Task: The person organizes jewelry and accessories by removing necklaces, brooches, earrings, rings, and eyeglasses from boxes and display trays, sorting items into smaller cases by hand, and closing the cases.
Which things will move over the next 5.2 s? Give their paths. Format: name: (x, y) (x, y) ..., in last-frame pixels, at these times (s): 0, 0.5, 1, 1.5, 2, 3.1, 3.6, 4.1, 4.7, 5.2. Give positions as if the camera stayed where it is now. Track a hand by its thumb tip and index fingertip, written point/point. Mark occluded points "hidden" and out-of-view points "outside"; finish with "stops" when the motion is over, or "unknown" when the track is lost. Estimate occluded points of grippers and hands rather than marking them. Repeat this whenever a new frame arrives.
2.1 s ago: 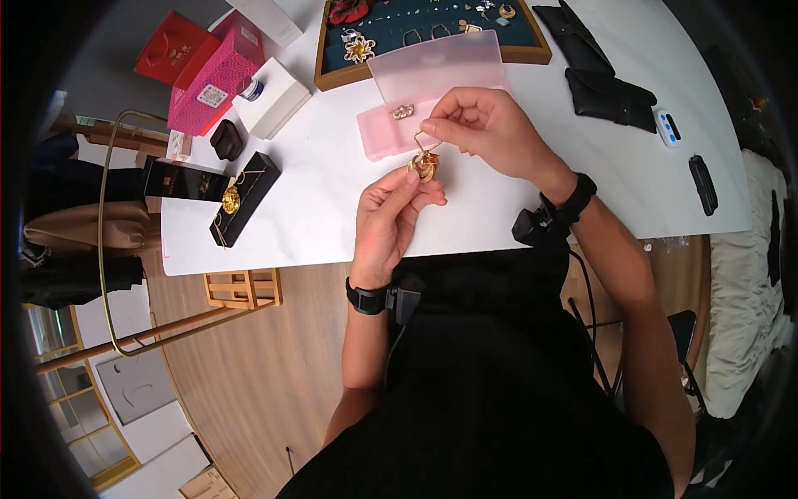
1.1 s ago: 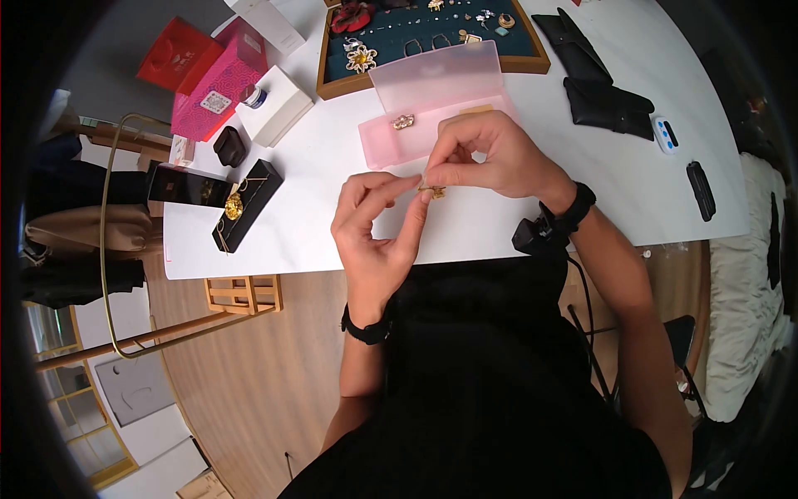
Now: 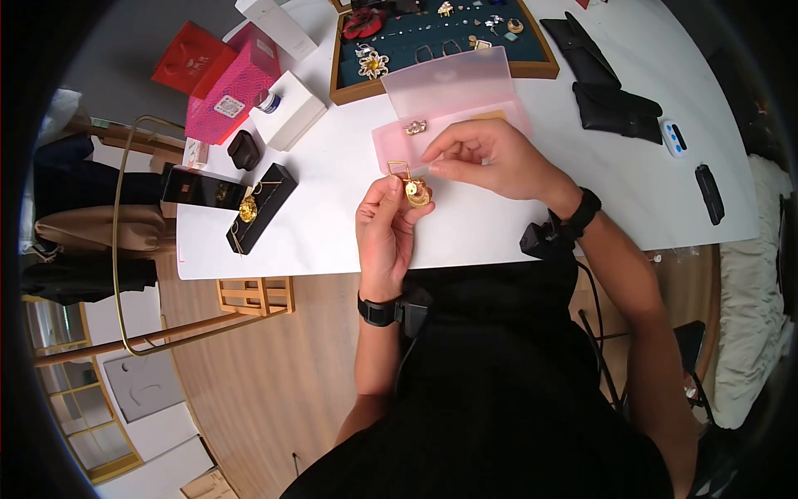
gold earring with square hoop: (414, 190) (423, 196) (433, 181) (446, 203) (452, 177) (516, 47) (519, 45) (524, 53) stops
black leather glasses case: (581, 51) (581, 51) (581, 51) (581, 51) (581, 51) (581, 51) (581, 51) (581, 51) (579, 49) (530, 29)
left hand: (388, 183)/(406, 176) (400, 182)/(418, 179) (418, 189)/(421, 181) (420, 195)/(423, 192) (418, 190)/(425, 185) (432, 197)/(434, 195) (430, 197)/(434, 196) (433, 199)/(434, 194) (433, 196)/(435, 195) (429, 202)/(433, 181)
right hand: (437, 168)/(431, 167) (439, 182)/(430, 179) (433, 167)/(425, 166) (433, 194)/(442, 198) (441, 166)/(439, 173) (527, 35)/(531, 41) (525, 36)/(538, 35) (535, 30)/(542, 29) (587, 60)/(602, 56) (598, 49)/(577, 24)

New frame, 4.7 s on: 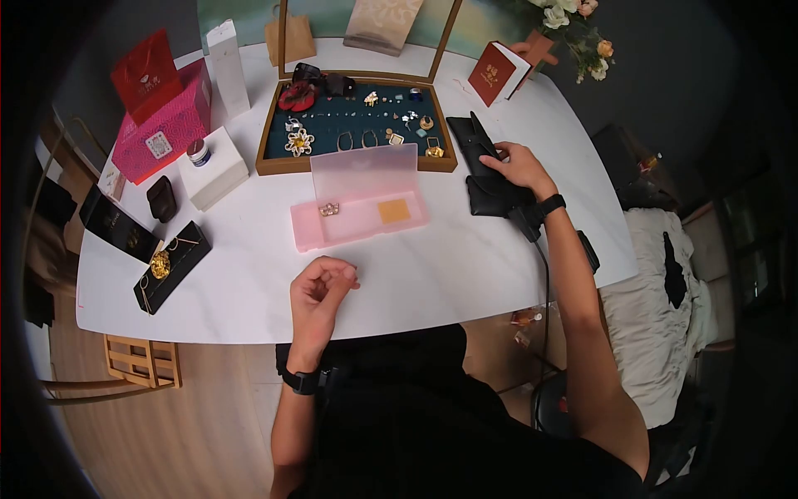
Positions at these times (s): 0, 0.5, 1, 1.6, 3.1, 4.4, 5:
black leather glasses case: (478, 146) (451, 136) (338, 276) (351, 272) (365, 269) (256, 273) (266, 276)
purple-framed eyeglasses: hidden hidden hidden hidden hidden (434, 241) (408, 282)
left hand: (351, 272)/(352, 271) (350, 277)/(351, 259) (359, 285)/(340, 247) (351, 289)/(337, 254) (368, 297)/(355, 262) (228, 266)/(213, 259) (294, 286)/(287, 269)
right hand: (483, 157)/(495, 151) (501, 154)/(489, 134) (373, 299)/(346, 272) (415, 225)/(409, 224) (405, 288)/(388, 267) (432, 252)/(421, 237) (411, 281)/(397, 281)

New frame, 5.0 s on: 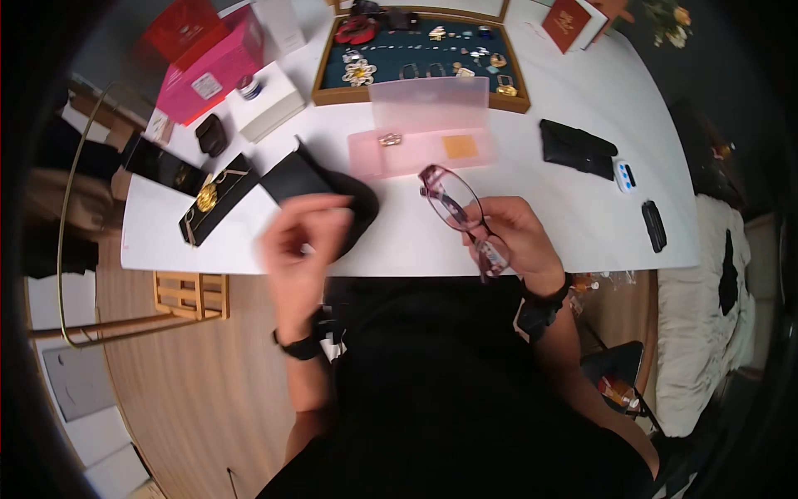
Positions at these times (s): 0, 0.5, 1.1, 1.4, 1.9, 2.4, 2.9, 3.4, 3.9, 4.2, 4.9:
purple-framed eyeglasses: (469, 222) (426, 204) (422, 195) (424, 193) (417, 202) (401, 192) (443, 239) (439, 237) (426, 214) (421, 214) (441, 221)
left hand: (341, 215)/(335, 197) (401, 194)/(409, 186) (397, 192)/(406, 180) (400, 195)/(407, 182) (415, 201)/(421, 186) (403, 199)/(409, 195) (436, 233)/(440, 253) (396, 208)/(435, 248) (367, 192)/(395, 227) (360, 196)/(388, 230) (388, 210)/(409, 233)
right hand: (472, 221)/(457, 219) (483, 182)/(456, 179) (477, 194)/(473, 171) (474, 197)/(472, 175) (469, 202)/(466, 178) (454, 213)/(458, 216) (479, 203)/(468, 168) (476, 214)/(472, 196) (468, 212)/(476, 193) (460, 215)/(469, 195) (496, 197)/(497, 193)

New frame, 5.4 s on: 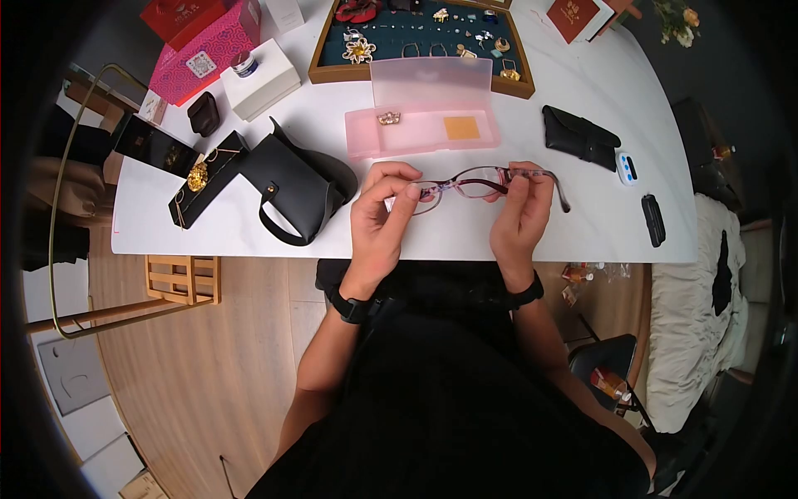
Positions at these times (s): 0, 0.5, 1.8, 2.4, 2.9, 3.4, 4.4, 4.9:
purple-framed eyeglasses: (450, 187) (450, 193) (448, 179) (459, 175) (463, 190) (464, 191) (462, 200) (471, 187)
left hand: (419, 193)/(425, 198) (408, 186)/(425, 200) (397, 196)/(389, 194) (405, 184)/(396, 168) (403, 183)/(397, 165) (399, 182)/(396, 160) (393, 178)/(395, 155) (388, 175)/(403, 151)
right hand: (514, 178)/(509, 165) (518, 177)/(512, 167) (503, 181)/(509, 170) (517, 175)/(522, 166) (526, 183)/(507, 169) (531, 180)/(530, 150) (540, 200)/(501, 174) (542, 183)/(504, 165)

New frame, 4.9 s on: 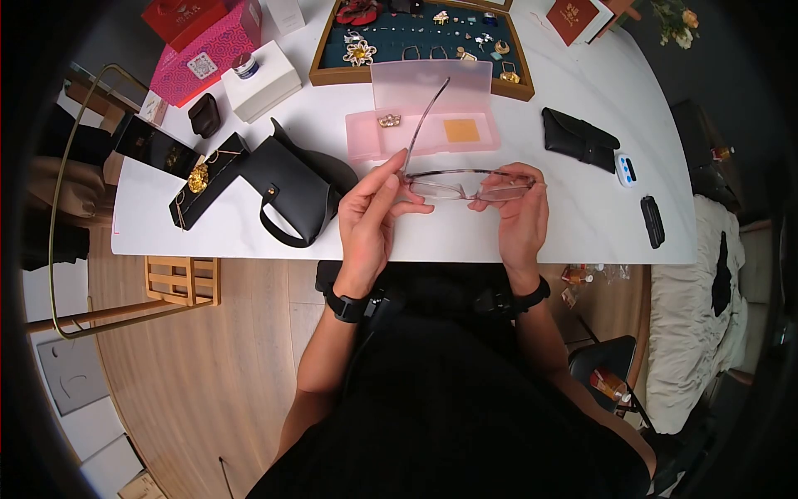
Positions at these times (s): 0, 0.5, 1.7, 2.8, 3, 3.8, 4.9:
purple-framed eyeglasses: (471, 190) (472, 189) (431, 182) (411, 180) (404, 178) (447, 198) (438, 189)
left hand: (389, 177)/(403, 153) (403, 185)/(408, 154) (358, 165)/(398, 161) (426, 191)/(432, 153) (403, 180)/(424, 159) (411, 187)/(436, 173) (362, 165)/(386, 191)
right hand: (542, 185)/(504, 167) (544, 184)/(504, 167) (491, 184)/(468, 182) (457, 196)/(459, 198) (457, 203)/(452, 209) (498, 181)/(486, 181) (502, 176)/(481, 188)

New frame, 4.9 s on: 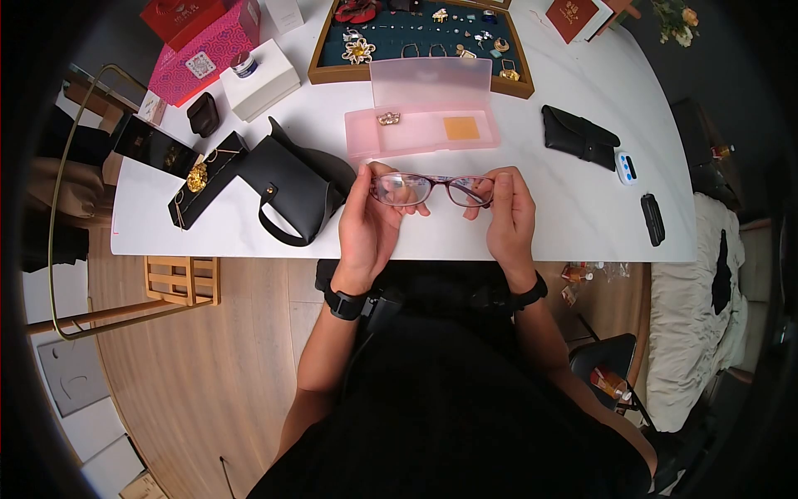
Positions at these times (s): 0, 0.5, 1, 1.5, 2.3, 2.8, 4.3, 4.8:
purple-framed eyeglasses: (438, 187) (436, 178) (408, 160) (409, 183) (440, 204) (424, 180) (416, 175) (412, 179)
left hand: (361, 163)/(386, 190) (369, 165)/(403, 159) (398, 169)/(421, 155) (391, 176)/(416, 198) (392, 181)/(433, 185) (392, 183)/(397, 148) (411, 192)/(420, 185) (402, 197)/(412, 189)
right hand: (502, 174)/(480, 186) (500, 176)/(483, 182) (440, 212)/(451, 191) (456, 210)/(466, 171) (485, 197)/(491, 166) (467, 202)/(487, 169) (467, 197)/(468, 213) (457, 199)/(457, 209)

